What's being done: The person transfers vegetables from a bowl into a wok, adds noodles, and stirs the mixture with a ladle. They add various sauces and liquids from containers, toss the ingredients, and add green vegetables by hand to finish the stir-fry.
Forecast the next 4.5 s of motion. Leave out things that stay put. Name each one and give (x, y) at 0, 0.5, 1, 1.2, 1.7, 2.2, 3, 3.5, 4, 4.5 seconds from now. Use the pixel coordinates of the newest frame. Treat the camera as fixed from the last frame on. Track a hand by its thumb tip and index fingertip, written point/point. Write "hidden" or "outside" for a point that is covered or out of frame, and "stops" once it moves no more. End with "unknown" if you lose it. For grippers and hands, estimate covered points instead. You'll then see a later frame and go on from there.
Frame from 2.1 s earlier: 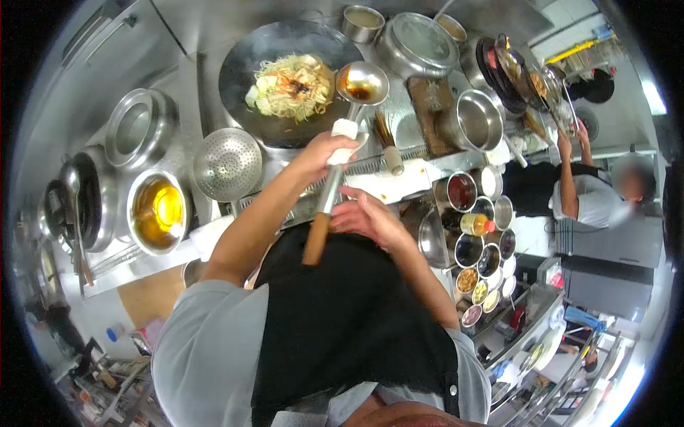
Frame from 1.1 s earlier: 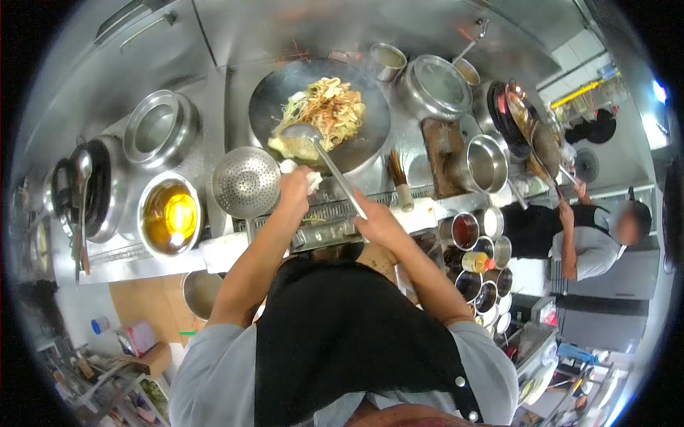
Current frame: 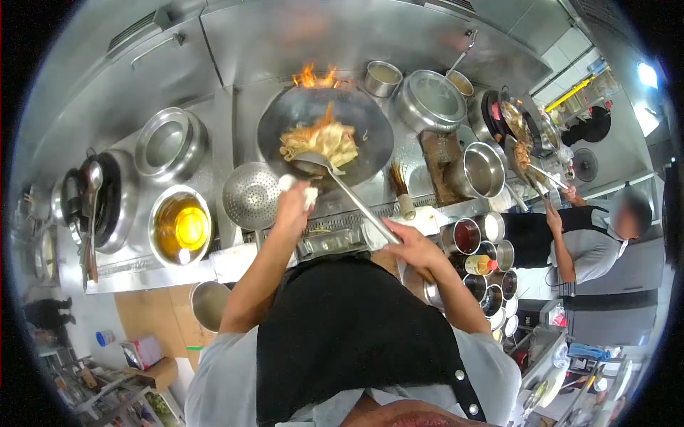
long metal ladle with wooden handle: (357, 201) (376, 201) (374, 147) (350, 161) (348, 171) (373, 191) (372, 178) (373, 190) (381, 226) (443, 304)
small white cloth: (300, 191) (298, 186) (283, 252) (277, 267) (277, 243) (302, 181) (293, 214) (304, 182) (384, 202) (439, 306)
left hand: (307, 183)/(307, 185) (303, 178)/(302, 180) (291, 257)/(292, 255) (281, 264)/(284, 264) (283, 237)/(287, 236) (303, 169)/(308, 174) (300, 212)/(299, 209) (305, 168)/(308, 176) (394, 193)/(393, 196) (447, 308)/(440, 298)
right hand: (386, 248)/(382, 218) (405, 252)/(402, 223) (369, 176)/(379, 160) (356, 198)/(362, 173) (368, 211)/(365, 183) (392, 231)/(392, 202) (383, 212)/(385, 183) (374, 231)/(385, 208) (418, 270)/(401, 256) (501, 359)/(498, 359)

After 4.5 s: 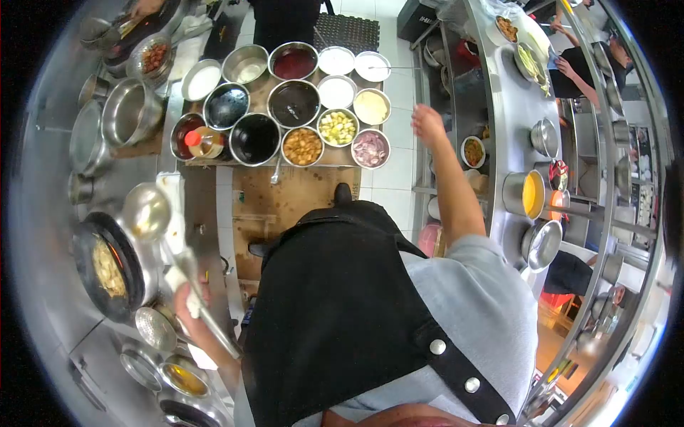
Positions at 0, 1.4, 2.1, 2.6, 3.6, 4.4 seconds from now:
long metal ladle with wooden handle: (186, 278) (299, 198) (317, 184) (314, 194) (316, 187) (320, 190)
small white cloth: (184, 288) (305, 213) (318, 187) (316, 205) (319, 190) (322, 193)
small metal seasoning spoon: (389, 68) (346, 91) (381, 66) (351, 58) (389, 104) (391, 111)
left hand: (184, 283)/(188, 267) (312, 213)/(310, 208) (325, 187)/(324, 185) (323, 207)/(321, 199) (324, 190)/(324, 188) (329, 194)/(327, 190)
right hand: (414, 107)/(416, 107) (353, 86)/(351, 89) (380, 66)/(374, 67) (361, 54)/(357, 55) (403, 103)/(399, 103) (407, 108)/(403, 109)

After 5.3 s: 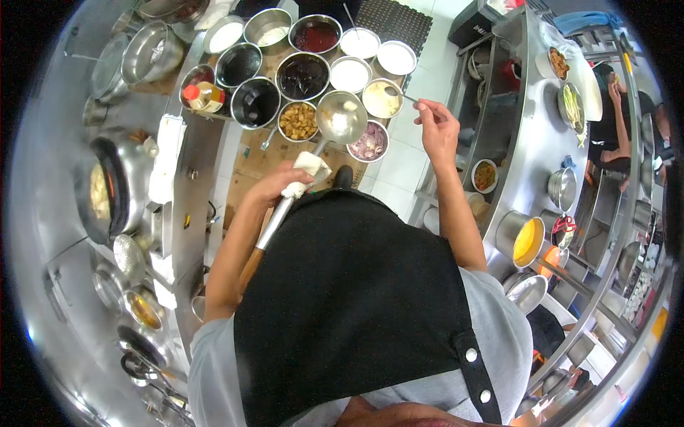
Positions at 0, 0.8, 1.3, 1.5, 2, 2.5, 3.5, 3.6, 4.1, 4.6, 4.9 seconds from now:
black wok: (99, 190) (99, 190) (99, 190) (99, 190) (99, 193) (105, 217) (94, 201) (94, 203) stops
long metal ladle with wooden handle: (302, 178) (184, 220) (88, 204) (105, 213) (99, 222) (94, 217) (92, 200) (96, 221) (97, 236) (85, 192) (83, 195)
small white cloth: (306, 173) (186, 225) (100, 237) (125, 255) (110, 239) (127, 270) (107, 241) stops
left hand: (309, 177)/(313, 176) (185, 230)/(196, 228) (97, 235)/(100, 227) (118, 252)/(123, 245) (106, 234)/(108, 233) (122, 262)/(123, 261) (104, 238)/(106, 236) stops
right hand: (422, 106)/(419, 102) (304, 100)/(308, 94) (112, 229)/(107, 215) (124, 220)/(111, 206) (106, 225)/(99, 213) (110, 223)/(100, 211) (101, 214)/(99, 198) (103, 231)/(103, 217) (98, 239)/(100, 236) (92, 201)/(87, 187) (89, 204)/(85, 188)

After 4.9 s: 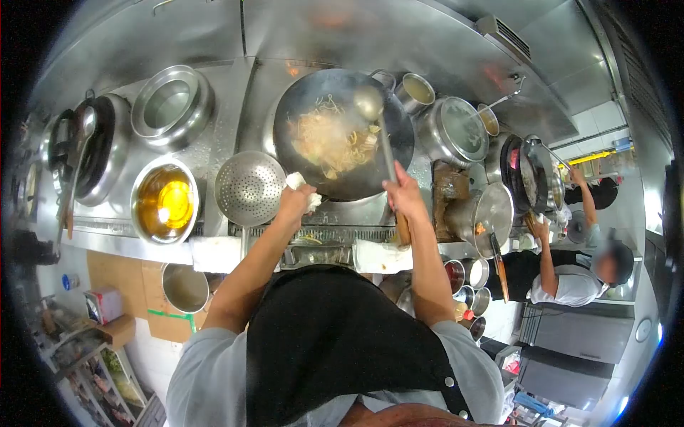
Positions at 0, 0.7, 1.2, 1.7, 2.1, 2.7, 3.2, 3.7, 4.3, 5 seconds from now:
black wok: (343, 133) (343, 132) (340, 143) (328, 165) (330, 162) (343, 141) (343, 141) (344, 139) (329, 161) (345, 136)
long metal ladle with wooden handle: (389, 162) (359, 160) (348, 204) (353, 221) (377, 212) (411, 186) (375, 184) (394, 215) (351, 229) (365, 217)
small white cloth: (305, 191) (305, 191) (307, 196) (277, 223) (279, 237) (271, 240) (248, 260) (294, 200) (281, 228) (305, 191)
left hand: (312, 187)/(311, 188) (311, 187)/(310, 187) (315, 189)/(317, 193) (285, 220)/(287, 216) (289, 233)/(288, 229) (279, 241)/(280, 231) (254, 258)/(256, 255) (291, 180)/(306, 194) (290, 223)/(291, 223) (309, 181)/(312, 189)
right hand: (384, 184)/(394, 163) (370, 188)/(373, 162) (360, 248)/(364, 216) (362, 282)/(367, 247) (375, 253)/(388, 226) (405, 216)/(421, 195) (369, 212)/(382, 189) (386, 252)/(403, 229) (359, 284)/(367, 251) (367, 256)/(376, 230)

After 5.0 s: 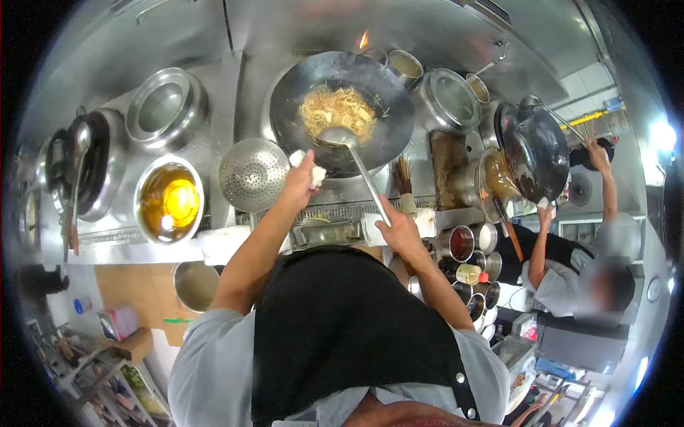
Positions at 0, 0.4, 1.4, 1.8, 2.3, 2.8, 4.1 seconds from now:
long metal ladle with wooden handle: (371, 187) (366, 176) (372, 181) (368, 162) (371, 180) (406, 181) (439, 252)
small white cloth: (309, 168) (272, 238) (304, 195) (294, 190) (298, 190) (315, 172) (334, 295)
left hand: (312, 156)/(316, 164) (276, 234)/(274, 232) (292, 172)/(309, 183) (304, 190)/(304, 188) (306, 185)/(308, 185) (320, 162)/(320, 167) (335, 312)/(334, 301)
right hand: (377, 224)/(383, 197) (350, 119)/(355, 107) (379, 199)/(379, 170) (376, 197)/(382, 171) (385, 216)/(390, 190) (409, 222)/(418, 204) (361, 345)/(359, 355)

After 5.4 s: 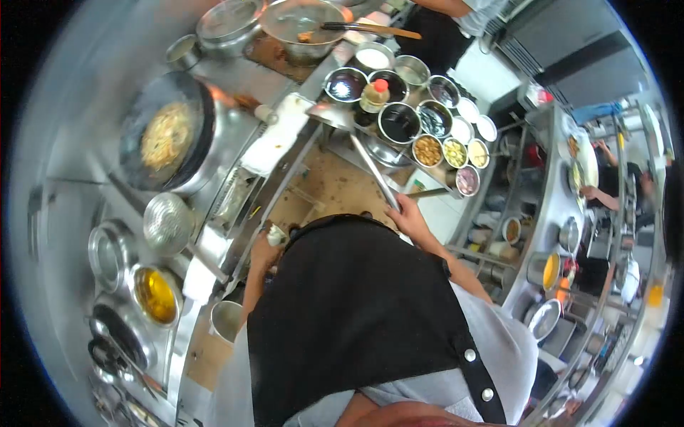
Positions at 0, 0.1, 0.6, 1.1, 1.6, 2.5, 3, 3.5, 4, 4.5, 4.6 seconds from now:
black wok: (164, 133) (164, 133) (164, 133) (164, 133) (164, 133) (164, 133) (160, 138) (161, 160) (168, 158) (161, 135) (159, 136)
long metal ladle with wooden handle: (367, 162) (413, 179) (439, 166) (441, 164) (449, 161) (162, 140) (153, 158) (151, 140) (151, 137) (173, 129) (194, 112)
small white cloth: (275, 234) (277, 223) (313, 236) (316, 234) (308, 233) (179, 213) (166, 188) (180, 235) (186, 229) (164, 188) (161, 192)
left hand: (281, 243)/(269, 233) (284, 232)/(272, 221) (321, 247)/(306, 238) (324, 247)/(310, 235) (318, 246)/(302, 236) (169, 206)/(180, 202) (166, 181)/(168, 181) (179, 224)/(179, 223) (187, 220)/(189, 218) (156, 178)/(165, 179) (148, 185)/(164, 183)
right hand: (387, 210)/(389, 202) (410, 228)/(413, 216) (436, 192)/(436, 175) (438, 189)/(436, 178) (443, 189)/(439, 181) (191, 151)/(188, 132) (187, 163)/(180, 144) (209, 154)/(193, 131) (213, 154)/(197, 130) (210, 143)/(208, 125) (226, 131)/(230, 110)

